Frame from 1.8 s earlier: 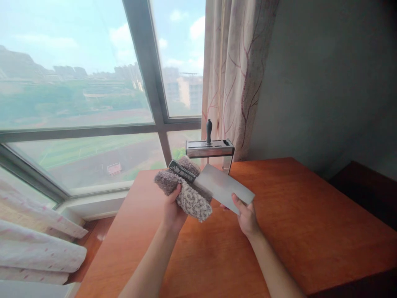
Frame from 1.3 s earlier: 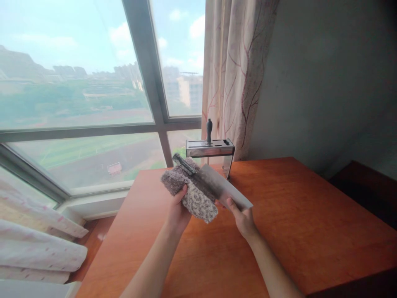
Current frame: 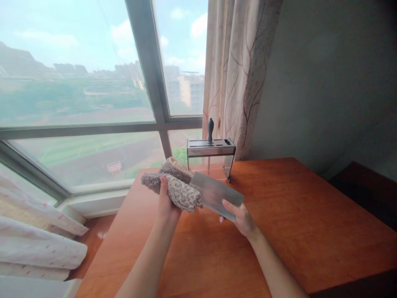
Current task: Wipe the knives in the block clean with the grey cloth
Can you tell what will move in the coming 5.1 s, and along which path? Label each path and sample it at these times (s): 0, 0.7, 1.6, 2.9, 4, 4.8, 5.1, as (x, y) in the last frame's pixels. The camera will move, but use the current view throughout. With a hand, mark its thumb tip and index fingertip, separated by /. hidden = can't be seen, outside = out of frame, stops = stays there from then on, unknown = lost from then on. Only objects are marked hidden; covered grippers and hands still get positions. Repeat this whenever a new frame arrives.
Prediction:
grey fluffy cloth: (176, 187) (187, 192) (178, 188) (183, 191) hidden (189, 190) (191, 191)
steel cleaver with dark handle: (208, 190) (212, 189) (212, 191) (218, 184) stops
left hand: (163, 178)/(174, 173) (181, 183)/(186, 179) (175, 181)/(180, 176) (162, 183)/(181, 172) unknown
right hand: (225, 201)/(218, 201) (228, 200)/(226, 213) (229, 200)/(226, 212) (239, 194)/(235, 195) (235, 196)/(231, 197) (231, 194)/(226, 196) (233, 195)/(227, 198)

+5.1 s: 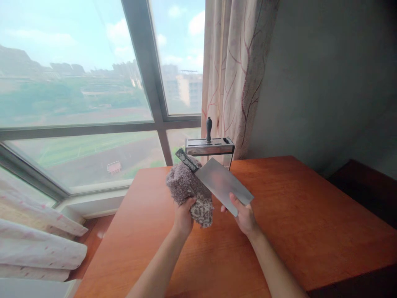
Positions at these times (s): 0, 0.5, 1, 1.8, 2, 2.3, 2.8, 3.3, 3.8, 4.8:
grey fluffy cloth: (190, 190) (187, 189) (188, 190) (179, 192) (184, 192) (175, 190) (175, 192) (189, 187) (183, 183) (172, 175)
steel cleaver with dark handle: (216, 180) (216, 184) (216, 184) (210, 186) (211, 185) (210, 185) (209, 188) (215, 181) (213, 189) (211, 190)
left hand: (196, 199)/(194, 194) (197, 197)/(194, 194) (202, 199)/(197, 195) (176, 190)/(182, 183) (181, 190)/(185, 183) (171, 186)/(174, 179) (174, 189)/(178, 178) (193, 191)/(194, 187) unknown
right hand: (232, 194)/(226, 197) (225, 202)/(223, 210) (226, 202)/(224, 212) (231, 195)/(230, 197) (232, 194)/(230, 195) (231, 195)/(229, 197) (230, 195)/(231, 195) (234, 193)/(232, 194) (228, 202)/(225, 206) (226, 204)/(223, 211)

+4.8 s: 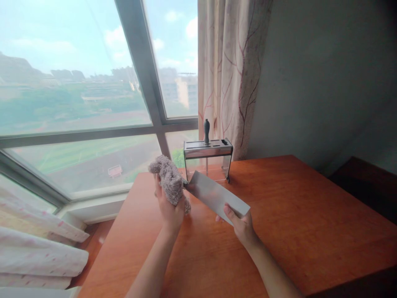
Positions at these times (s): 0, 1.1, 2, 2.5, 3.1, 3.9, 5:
grey fluffy cloth: (171, 179) (153, 178) (174, 179) (176, 181) (172, 191) (167, 183) (170, 184)
steel cleaver with dark handle: (210, 192) (206, 191) (202, 192) (205, 189) (207, 189) (208, 186) (202, 198)
left hand: (185, 191)/(170, 174) (155, 182)/(160, 177) (180, 192)/(178, 179) (181, 187)/(176, 177) (168, 187)/(172, 179) (136, 188)/(158, 172) (171, 184)/(174, 177)
right hand: (225, 206)/(222, 214) (226, 201)/(221, 203) (223, 199)/(224, 202) (227, 196)/(227, 197) (228, 197)/(226, 200) (227, 196)/(229, 198) (215, 211)/(214, 218)

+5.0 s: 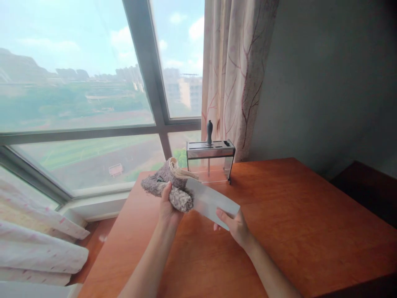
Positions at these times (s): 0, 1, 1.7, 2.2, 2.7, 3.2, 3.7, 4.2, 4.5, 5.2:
grey fluffy cloth: (172, 184) (158, 183) (162, 174) (190, 183) (182, 181) (145, 181) (166, 181) (205, 202) (188, 199) (196, 202)
steel cleaver with dark handle: (203, 199) (198, 200) (208, 197) (215, 197) (208, 203) (210, 194) (213, 188) (218, 181) (209, 183) (208, 188)
left hand: (173, 183)/(176, 177) (156, 181)/(159, 174) (172, 185)/(167, 183) (192, 198)/(190, 186) (186, 192)/(182, 187) (143, 184)/(142, 180) (168, 187)/(167, 182) (214, 209)/(207, 193) (174, 187)/(192, 185) (192, 190)/(199, 188)
right hand: (217, 211)/(215, 219) (214, 212)/(211, 222) (230, 205)/(229, 213) (230, 203)/(227, 212) (219, 214)/(221, 226) (226, 205)/(224, 210) (234, 201)/(230, 207) (225, 203)/(220, 196) (221, 206)/(219, 222) (214, 214)/(208, 214)

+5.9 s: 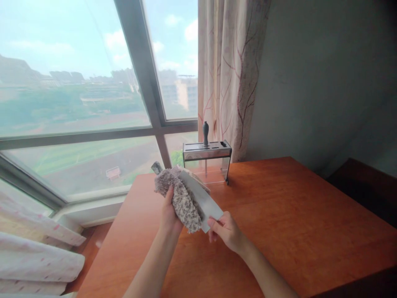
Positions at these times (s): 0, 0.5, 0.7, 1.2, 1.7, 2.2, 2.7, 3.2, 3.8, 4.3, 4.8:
grey fluffy cloth: (181, 198) (193, 204) (193, 204) (196, 205) (199, 205) (205, 204) (197, 203) (205, 202) (200, 202) stops
steel cleaver with dark handle: (197, 194) (196, 181) (197, 179) (202, 176) (200, 175) (211, 174) (194, 160) (205, 127) (187, 125) (188, 125) (189, 132)
left hand: (174, 187)/(182, 185) (189, 191)/(193, 189) (193, 194)/(193, 190) (198, 197)/(197, 193) (205, 201)/(202, 193) (212, 206)/(209, 196) (204, 199)/(201, 190) (210, 204)/(207, 195) (203, 199)/(201, 193) (199, 197)/(198, 191) (200, 197)/(198, 192)
right hand: (209, 220)/(211, 243) (210, 216)/(212, 235) (210, 214)/(212, 232) (225, 170)/(220, 167) (186, 159)/(196, 136) (200, 142)/(206, 121) (186, 163)/(189, 141) (202, 79)/(209, 51) (174, 85)/(177, 54) (173, 84)/(178, 55) (176, 94)/(178, 64)

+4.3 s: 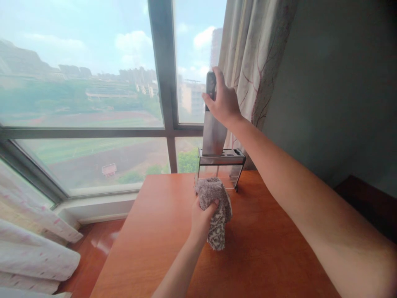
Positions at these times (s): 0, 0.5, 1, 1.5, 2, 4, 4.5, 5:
steel cleaver with dark handle: (214, 131) (213, 137) (210, 151) (209, 168) stops
honing steel with black handle: (226, 144) (226, 144) (226, 144) (226, 144) (226, 144) (223, 144) (244, 100) (252, 154)
right hand: (204, 93)/(213, 68) (205, 102)/(211, 76) (204, 131)/(211, 111) (203, 141)/(210, 123) (202, 146)/(209, 126) (222, 128)/(228, 122) (244, 68)/(254, 66) (277, 129)/(283, 126)

